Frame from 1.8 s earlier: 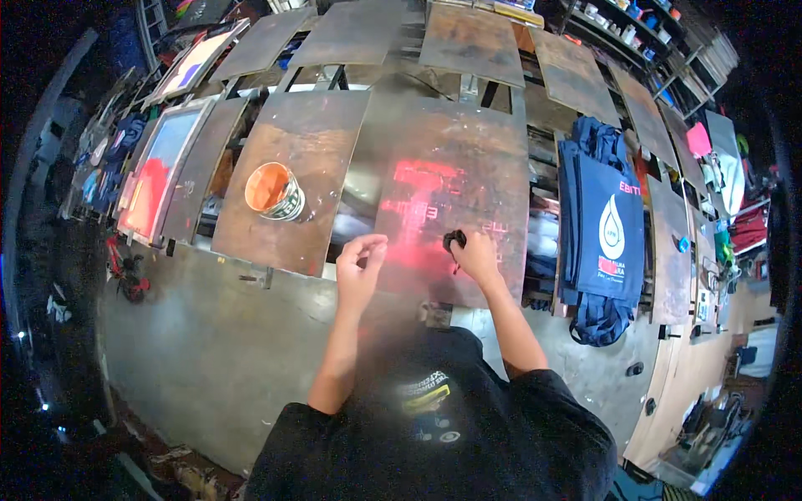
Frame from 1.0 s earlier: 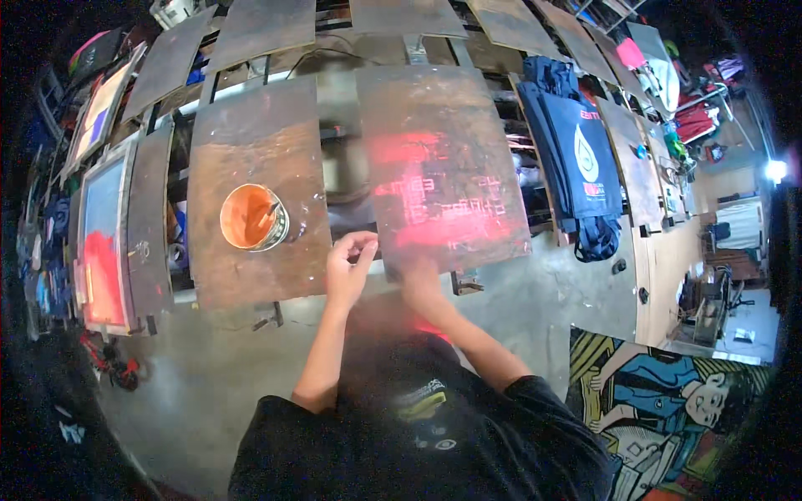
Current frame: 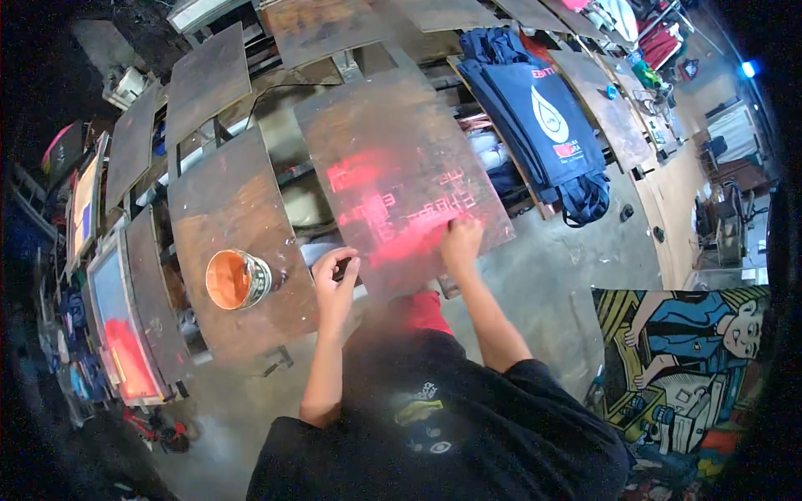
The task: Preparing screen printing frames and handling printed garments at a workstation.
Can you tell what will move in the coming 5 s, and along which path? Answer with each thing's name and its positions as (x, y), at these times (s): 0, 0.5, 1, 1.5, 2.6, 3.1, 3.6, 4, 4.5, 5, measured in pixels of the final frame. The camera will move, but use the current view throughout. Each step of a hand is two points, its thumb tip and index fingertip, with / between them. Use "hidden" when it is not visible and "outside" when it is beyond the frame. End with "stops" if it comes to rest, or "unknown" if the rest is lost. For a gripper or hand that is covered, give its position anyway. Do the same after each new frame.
crumpled black rag: (451, 227) (468, 205) (443, 221) (421, 238) (463, 201) (438, 208) (418, 226) (426, 217) (422, 223) (434, 213)
left hand: (356, 260)/(354, 254) (376, 240)/(372, 232) (359, 238)/(353, 228) (351, 246)/(347, 238) (358, 243)/(328, 229) (340, 240)/(319, 231) (331, 269)/(311, 256) (330, 275)/(312, 260) (337, 271)/(320, 258) (325, 271)/(307, 259)
right hand: (450, 232)/(453, 231) (466, 211)/(468, 208) (443, 234)/(445, 233) (426, 244)/(427, 239) (451, 212)/(451, 212) (425, 223)/(427, 216) (416, 236)/(419, 234) (423, 224)/(425, 220) (417, 233)/(420, 230) (421, 226)/(424, 221)

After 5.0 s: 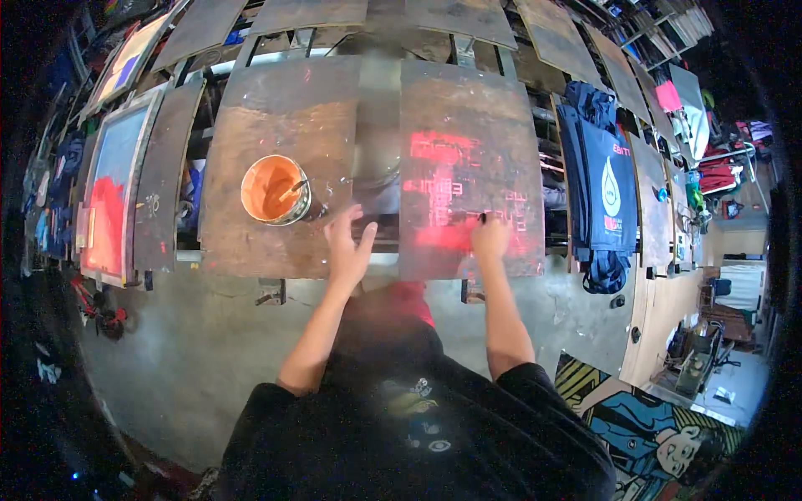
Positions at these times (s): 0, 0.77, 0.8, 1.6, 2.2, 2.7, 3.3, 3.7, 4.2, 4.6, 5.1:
crumpled black rag: (484, 219) (412, 246) (420, 242) (425, 237) (411, 243) (463, 232) (469, 240) (516, 229) (513, 223) (451, 241) (426, 231)
left hand: (372, 226)/(358, 207) (382, 220)/(371, 202) (387, 218)/(375, 201) (375, 210)/(361, 195) (375, 216)/(361, 199) (357, 225)/(347, 209) (358, 231)/(349, 215) (410, 205)/(402, 187) (408, 193)/(397, 176) (415, 187)/(404, 169) (399, 193)/(386, 175)
right hand: (467, 225)/(471, 222) (427, 240)/(428, 238) (443, 235)/(445, 232) (435, 232)/(438, 230) (428, 238)/(432, 232) (460, 239)/(468, 234) (477, 243)/(485, 239) (509, 229)/(511, 229) (500, 230)/(503, 223) (467, 230)/(471, 228) (444, 227)/(444, 224)

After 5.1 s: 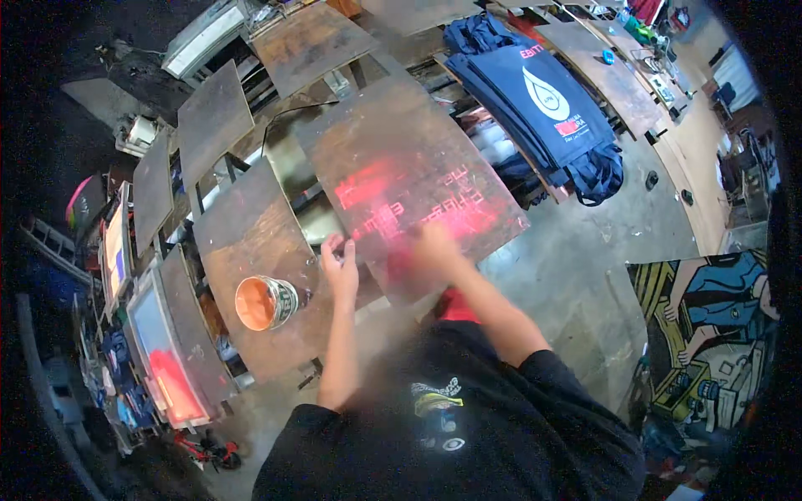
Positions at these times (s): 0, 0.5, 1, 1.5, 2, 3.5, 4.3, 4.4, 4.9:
crumpled black rag: (405, 254) (400, 262) (394, 266) (401, 267) hidden hidden (434, 258) (444, 249) (477, 227)
left hand: (354, 241)/(339, 233) (337, 260)/(323, 250) (361, 256)/(346, 246) (364, 249)/(351, 241) (344, 267)/(334, 256) (342, 286)/(326, 278) (386, 259)/(371, 251) (404, 245)/(391, 235) (445, 220)/(431, 205)
right hand: (418, 241)/(418, 238) (409, 252)/(409, 250) (407, 255)/(406, 250) (415, 256)/(415, 251) (388, 274)/(391, 270) (368, 298)/(366, 293) (435, 235)/(427, 244) (452, 218)/(437, 229) (505, 182)/(484, 196)

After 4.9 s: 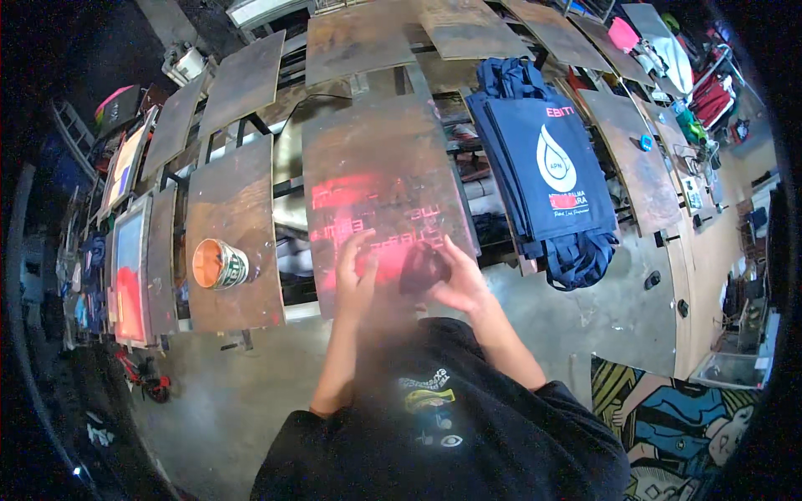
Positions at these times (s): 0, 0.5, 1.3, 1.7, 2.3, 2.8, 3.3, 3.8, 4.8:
crumpled black rag: (424, 268) (454, 258) (445, 246) (456, 237) (340, 293) (252, 191) (230, 205) stops
left hand: (376, 252)/(371, 234) (396, 289)/(383, 260) (325, 299)/(303, 278) (321, 310)/(308, 283) (296, 317)/(291, 292) (241, 316)/(235, 300) (250, 326)/(251, 301) (403, 357)/(409, 348) (566, 295)/(560, 303)
right hand: (449, 233)/(422, 241) (473, 234)/(451, 238) (452, 233)/(447, 230) (460, 240)/(469, 229) (330, 300)/(333, 285) (262, 200)/(278, 191) (253, 326)/(225, 266) (392, 336)/(355, 279) (573, 294)/(565, 282)

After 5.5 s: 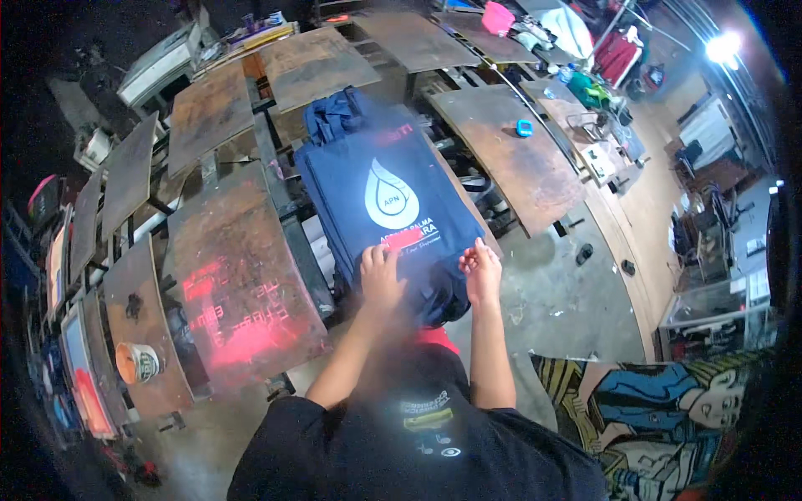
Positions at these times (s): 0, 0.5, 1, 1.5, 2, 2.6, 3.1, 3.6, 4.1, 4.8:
navy tote bag with droplet logo: (390, 203) (384, 196) (382, 192) (363, 198) (350, 169) (420, 178) (402, 218) (376, 257) (376, 292) (351, 347)
left hand: (404, 275)/(398, 255) (391, 251)/(388, 248) (373, 219)/(366, 222) (328, 192)/(325, 193) (369, 145)/(364, 143) (473, 241)/(467, 235) (382, 239)/(406, 224) (417, 294)/(361, 272) (384, 368)/(362, 359) (345, 414)/(355, 396)
right hand: (480, 240)/(474, 250) (481, 186)/(476, 193) (467, 192)/(467, 195) (440, 238)/(439, 227) (436, 220)/(433, 210) (473, 188)/(469, 180) (465, 282)/(443, 270) (474, 262)/(465, 261) (460, 252)/(452, 251) (390, 394)/(381, 405)

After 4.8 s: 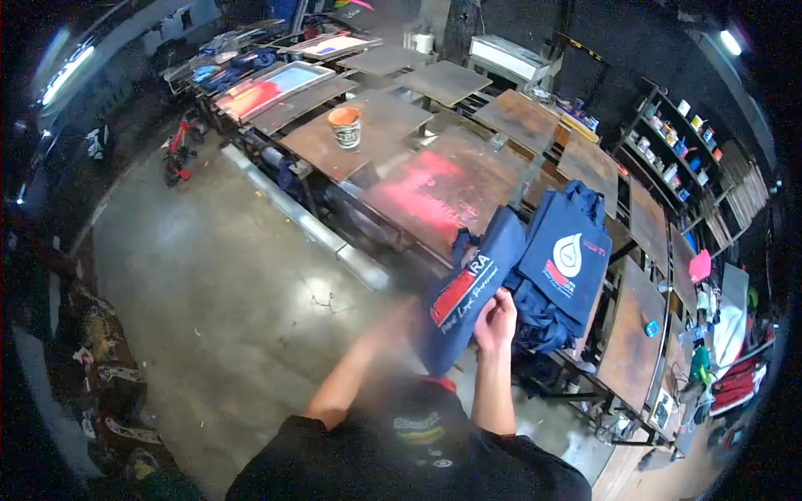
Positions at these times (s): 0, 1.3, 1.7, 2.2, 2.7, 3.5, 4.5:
navy tote bag with droplet logo: (466, 286) (453, 143) (433, 202) stops
left hand: (401, 305)/(418, 310) (379, 128)/(379, 121) (375, 204)/(372, 199) (373, 200)/(374, 202) (375, 200)/(376, 201) (365, 201)/(364, 202) (370, 205)/(373, 200)
right hand: (500, 288)/(492, 284) (520, 184)/(533, 180) (491, 240)/(503, 240) (452, 259)/(463, 261) (466, 274)/(468, 276) (457, 263)/(461, 264) (461, 270)/(465, 272)

